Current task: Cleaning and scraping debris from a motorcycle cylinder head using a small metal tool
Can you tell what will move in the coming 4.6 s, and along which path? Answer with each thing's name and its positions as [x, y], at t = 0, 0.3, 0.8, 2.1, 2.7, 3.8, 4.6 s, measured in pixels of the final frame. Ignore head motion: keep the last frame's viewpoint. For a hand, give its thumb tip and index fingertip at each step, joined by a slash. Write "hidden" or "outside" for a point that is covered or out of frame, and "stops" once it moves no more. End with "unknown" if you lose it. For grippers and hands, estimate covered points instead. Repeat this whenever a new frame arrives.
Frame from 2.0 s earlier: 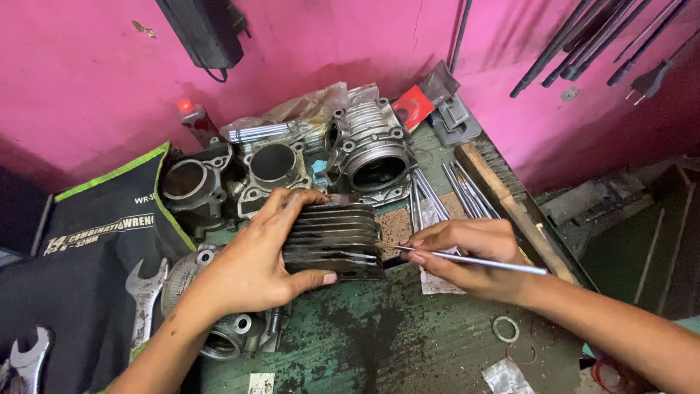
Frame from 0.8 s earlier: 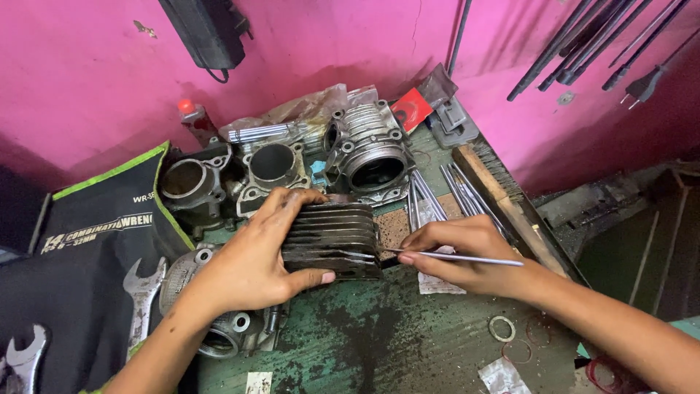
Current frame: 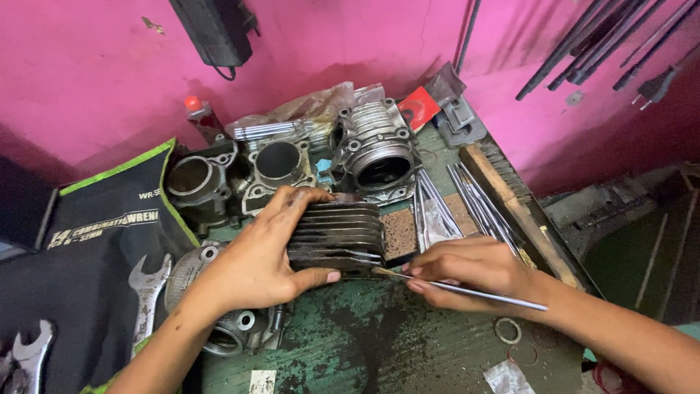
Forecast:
thin metal scraping tool: [460, 289] [460, 299] [456, 312] [476, 276] [487, 273] [464, 288] [457, 290]
left hand: [338, 278]/[331, 198] [338, 278]/[331, 198] [338, 277]/[333, 199] [342, 254]/[324, 187] [345, 248]/[325, 186] stops
right hand: [413, 291]/[420, 278] [409, 291]/[420, 279] [413, 304]/[414, 288] [416, 271]/[408, 249] [418, 264]/[414, 247] [413, 279]/[412, 262] [413, 281]/[409, 271]

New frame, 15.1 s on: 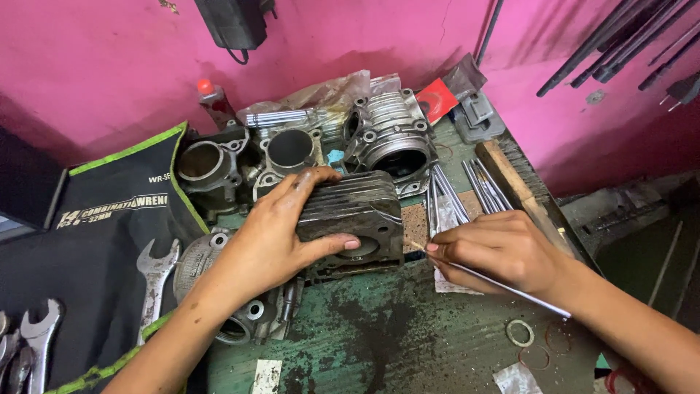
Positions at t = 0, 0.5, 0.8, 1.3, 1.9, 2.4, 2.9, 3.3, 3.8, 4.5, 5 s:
thin metal scraping tool: [487, 278] [487, 277] [486, 277] [487, 277] [484, 279] [475, 281] [476, 287] [476, 279] [473, 282] stops
right hand: [435, 262]/[438, 252] [430, 258]/[435, 248] [427, 255]/[437, 251] [432, 257]/[436, 247] [431, 265]/[430, 250] [421, 265]/[427, 255] [426, 273]/[425, 261] [428, 266]/[425, 249] [422, 268]/[423, 257] [425, 280]/[420, 261] [423, 273]/[422, 258]

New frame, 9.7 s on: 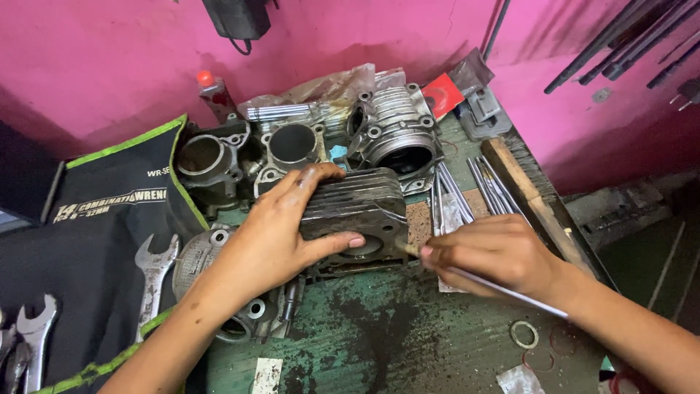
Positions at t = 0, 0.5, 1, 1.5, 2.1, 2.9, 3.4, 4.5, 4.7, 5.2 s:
thin metal scraping tool: [483, 281] [485, 279] [482, 283] [483, 287] [485, 282] [487, 281] [483, 287] [483, 286] [490, 286] [499, 272]
right hand: [430, 268]/[427, 255] [431, 264]/[430, 249] [429, 267]/[430, 256] [433, 274]/[429, 261] [431, 267]/[432, 254] [435, 265]/[435, 249] [432, 276]/[431, 266] [433, 278]/[425, 266] [435, 272]/[431, 256] [431, 251]/[436, 239]

